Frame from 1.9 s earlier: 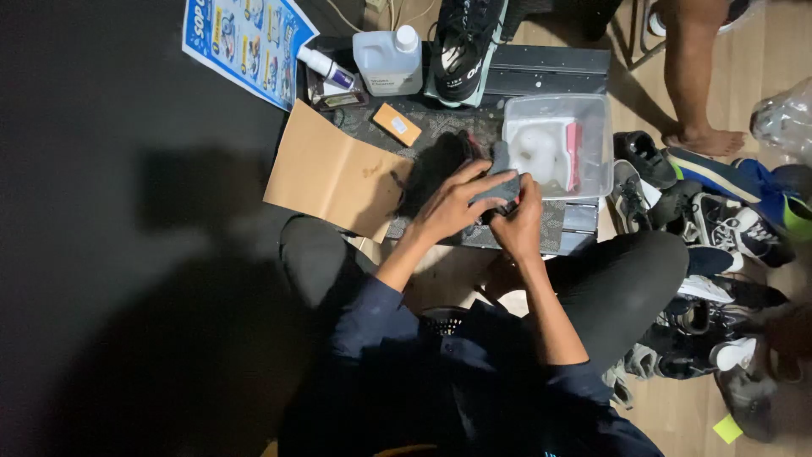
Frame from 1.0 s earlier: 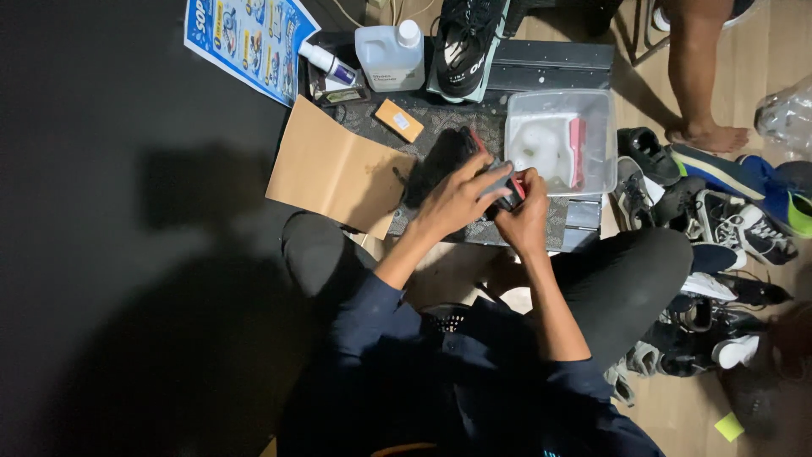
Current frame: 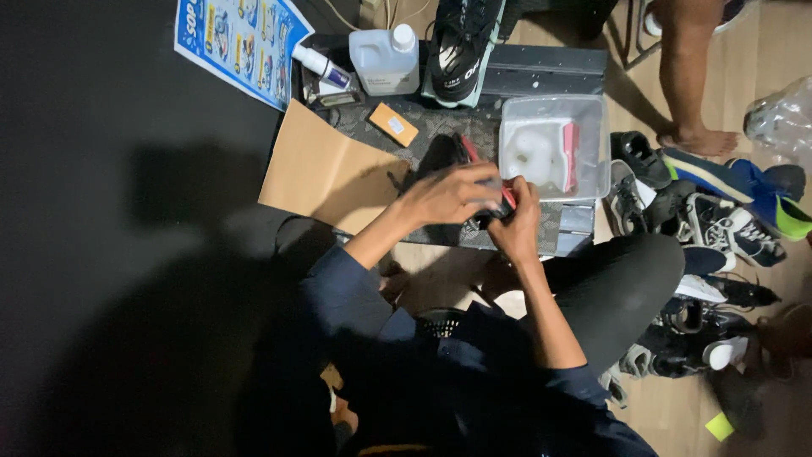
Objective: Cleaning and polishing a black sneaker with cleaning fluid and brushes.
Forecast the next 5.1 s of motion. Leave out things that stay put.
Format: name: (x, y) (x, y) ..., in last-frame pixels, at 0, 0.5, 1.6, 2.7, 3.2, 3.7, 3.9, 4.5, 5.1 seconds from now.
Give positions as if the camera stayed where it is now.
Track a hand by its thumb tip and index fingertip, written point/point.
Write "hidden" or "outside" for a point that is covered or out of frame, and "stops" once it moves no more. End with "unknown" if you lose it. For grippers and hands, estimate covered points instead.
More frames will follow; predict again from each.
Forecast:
grey and yellow cloth: (486, 188) (474, 180) (468, 171) (474, 154) (475, 154) (475, 127) (477, 133) (470, 149) (464, 144)
left hand: (491, 208)/(498, 200) (493, 187)/(498, 177) (473, 170)/(478, 164) (478, 168)/(490, 162) (482, 166)/(483, 145) (486, 142)/(489, 133) (487, 149)/(491, 145) (482, 163)/(488, 155) (472, 162)/(475, 161)
right hand: (499, 210)/(508, 189) (497, 205)/(510, 187) (506, 209)/(517, 197) (508, 207)/(519, 189) (506, 208)/(517, 190) (513, 202)/(524, 193) stops

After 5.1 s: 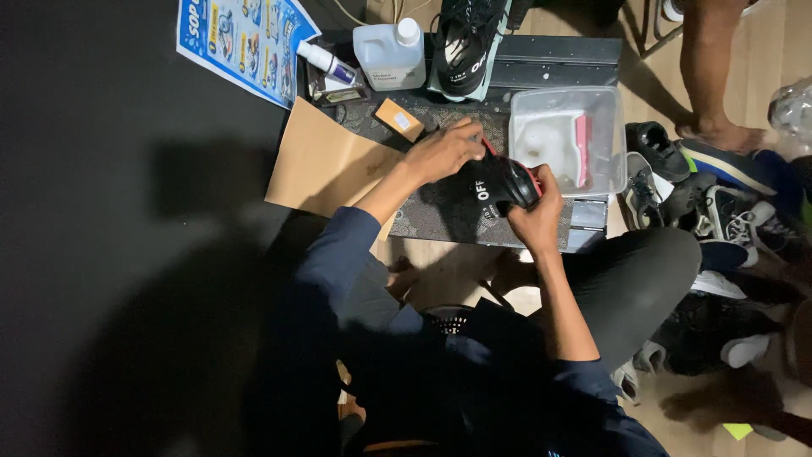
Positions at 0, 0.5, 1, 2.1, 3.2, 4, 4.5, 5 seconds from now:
grey and yellow cloth: (467, 137) (469, 132) (495, 164) (496, 161) (481, 128) (408, 95) (453, 116) (450, 120)
left hand: (475, 156)/(478, 154) (484, 130)/(483, 126) (502, 188)/(514, 180) (492, 179)/(511, 168) (492, 159)/(503, 141) (446, 110)/(445, 110) (470, 125)/(470, 120) (474, 127)/(474, 122)

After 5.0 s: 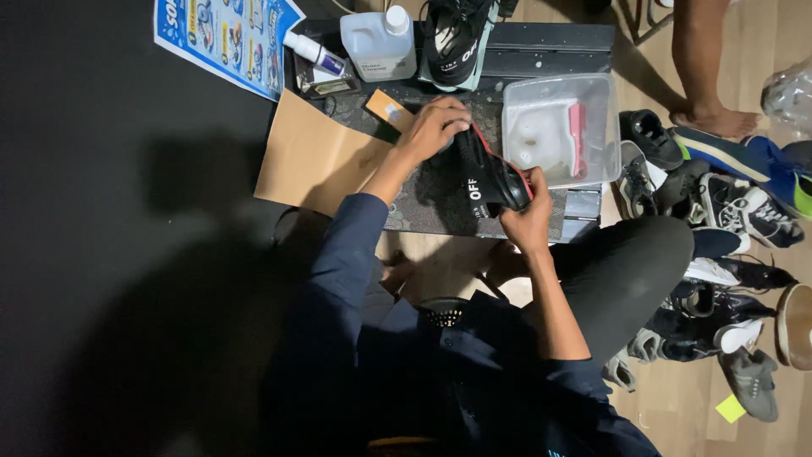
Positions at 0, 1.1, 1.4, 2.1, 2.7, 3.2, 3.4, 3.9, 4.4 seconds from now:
black sneaker with red sole: (487, 170) (489, 173) (487, 176) (491, 175) (497, 180) (456, 140) (466, 146) (466, 166) (445, 180)
grey and yellow cloth: (441, 117) (444, 126) (450, 141) (461, 115) (462, 132) (502, 189) (493, 203) (483, 213) (490, 213)
left hand: (465, 124)/(466, 118) (468, 138)/(468, 134) (462, 150)/(468, 146) (469, 140)/(475, 136) (481, 159)/(488, 157) (459, 166)/(456, 159) (473, 188)/(471, 176) (435, 200)/(445, 196) (417, 206)/(435, 201)
right hand: (507, 194)/(518, 183) (508, 196)/(519, 184) (504, 198)/(515, 183) (508, 199)/(515, 183) (506, 196)/(517, 178) (493, 203)/(495, 196) (502, 211)/(486, 208) (484, 225)/(483, 234) (506, 219)/(498, 211)

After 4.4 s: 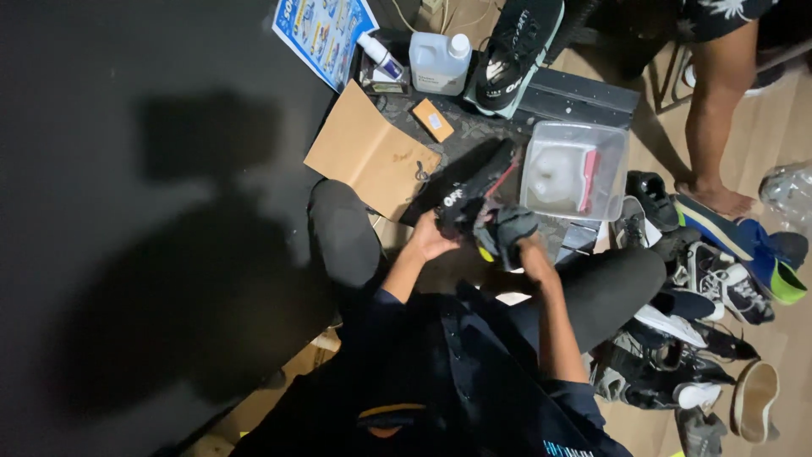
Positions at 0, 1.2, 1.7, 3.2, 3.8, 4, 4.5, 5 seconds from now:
black sneaker with red sole: (472, 190) (434, 210) (438, 212) (439, 213) (445, 182) (454, 182) stops
grey and yellow cloth: (505, 232) (486, 210) (489, 201) (491, 199) (453, 232) (485, 212) (493, 206) (502, 188)
left hand: (440, 208)/(458, 208) (409, 228)/(406, 228) (412, 230)/(408, 227) (414, 229)/(409, 229) (421, 199)/(430, 201) (435, 194)/(435, 192) (431, 185)/(432, 187) (442, 182)/(458, 187)
right hand: (519, 241)/(512, 232) (488, 190)/(492, 189) (483, 187)/(497, 186) (489, 192)/(500, 189) (443, 226)/(443, 215) (486, 201)/(495, 188) (503, 186)/(508, 189) (494, 191)/(509, 163)

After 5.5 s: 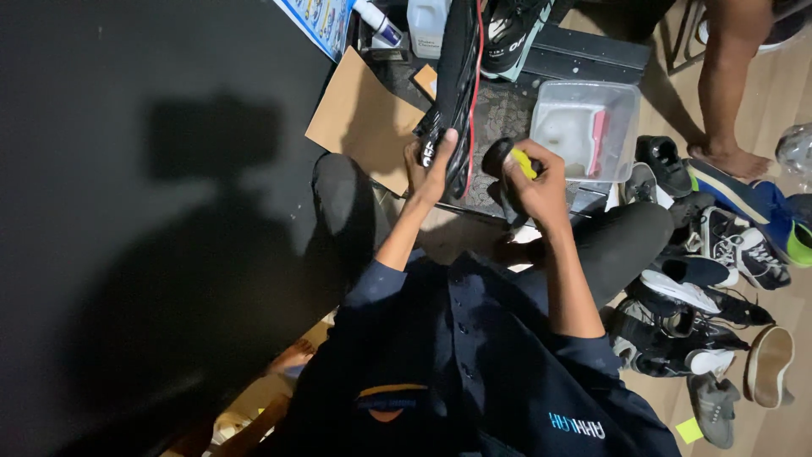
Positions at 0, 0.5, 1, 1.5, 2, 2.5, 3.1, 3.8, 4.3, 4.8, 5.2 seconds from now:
black sneaker with red sole: (454, 95) (464, 81) (478, 75) (482, 75) (497, 77) (493, 79) (528, 75) (536, 77) (540, 80) (543, 79) (551, 75)
grey and yellow cloth: (513, 166) (506, 170) (514, 173) (517, 150) (514, 200) (527, 208) (524, 200) (535, 186) (538, 173) (558, 161) (540, 174)
left hand: (453, 137)/(453, 145) (458, 135)/(458, 155) (474, 133)/(472, 146) (481, 132)/(477, 148) (478, 132)/(469, 151) (475, 139)/(468, 153) (486, 152)/(474, 159) (484, 146)/(472, 156) (491, 160)/(473, 171) (487, 153)/(466, 169) (498, 152)/(483, 159)
right hand: (506, 158)/(509, 162) (496, 163)/(500, 145) (500, 162)/(506, 145) (511, 165)/(504, 137) (504, 212)/(493, 193) (504, 180)/(519, 168) (505, 172)/(514, 163) (518, 157)/(529, 150) (527, 147)/(548, 149) (562, 119)/(576, 115) (529, 149)/(537, 133)

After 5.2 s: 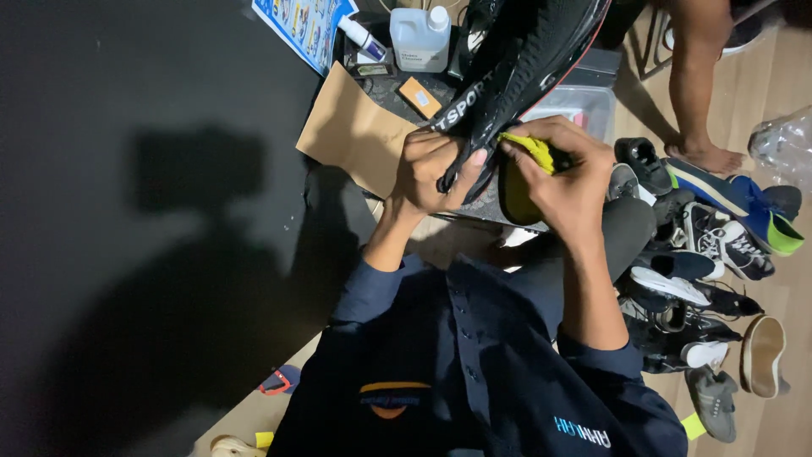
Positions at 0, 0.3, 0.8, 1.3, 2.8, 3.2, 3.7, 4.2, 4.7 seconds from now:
black sneaker with red sole: (527, 76) (526, 73) (517, 88) (524, 86) (508, 157) (472, 178) (448, 201) (468, 174) (476, 171)
grey and yellow cloth: (524, 171) (526, 171) (565, 126) (551, 145) (583, 93) (521, 153) (488, 158) (483, 140) (473, 137)
left hand: (481, 151)/(468, 160) (492, 165)/(467, 174) (489, 165)/(472, 181) (490, 169)/(473, 182) (483, 221)/(468, 231) (468, 199)/(467, 201) (458, 181)/(449, 186) (459, 174)/(461, 170) (449, 185)/(457, 179)
right hand: (511, 148)/(518, 132) (519, 157)/(526, 145) (555, 106)/(572, 109) (553, 117)/(563, 105) (572, 76)/(579, 74) (538, 139)/(541, 105) (498, 154)/(497, 136) (481, 182)/(491, 149) (476, 188)/(484, 146)

